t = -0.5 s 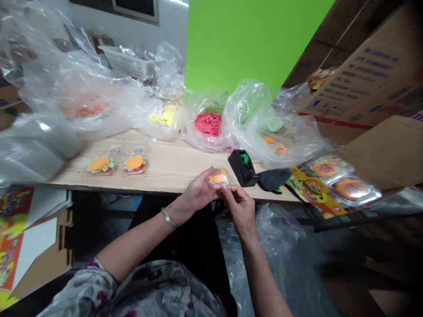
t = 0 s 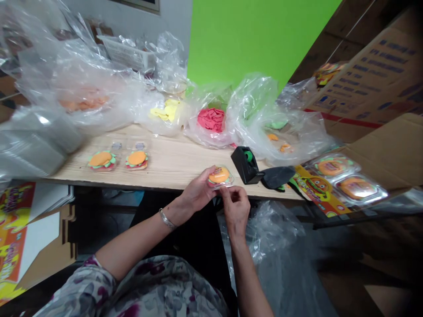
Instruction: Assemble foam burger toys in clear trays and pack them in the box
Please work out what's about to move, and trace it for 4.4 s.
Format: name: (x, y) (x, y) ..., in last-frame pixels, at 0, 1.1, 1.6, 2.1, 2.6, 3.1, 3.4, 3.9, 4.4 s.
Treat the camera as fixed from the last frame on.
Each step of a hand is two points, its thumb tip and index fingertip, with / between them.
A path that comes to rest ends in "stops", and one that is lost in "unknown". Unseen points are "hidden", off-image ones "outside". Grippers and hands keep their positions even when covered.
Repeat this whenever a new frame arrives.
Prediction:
foam burger toy in clear tray: (220, 176) (389, 165) (380, 180) hidden hidden hidden hidden hidden hidden
foam burger toy in clear tray: (137, 158) (137, 158) (137, 158) (137, 158) (137, 158) (136, 161) (146, 165) (171, 196) (185, 187)
left hand: (216, 168)/(225, 171) (262, 180)/(263, 177) (223, 189)/(223, 188) (135, 189)/(138, 188) (102, 196)/(110, 194) (120, 193)/(129, 191) (124, 193)/(138, 192) (156, 189)/(173, 186) (171, 176)/(190, 179)
right hand: (223, 186)/(227, 191) (392, 167)/(405, 163) (384, 180)/(390, 179) unknown

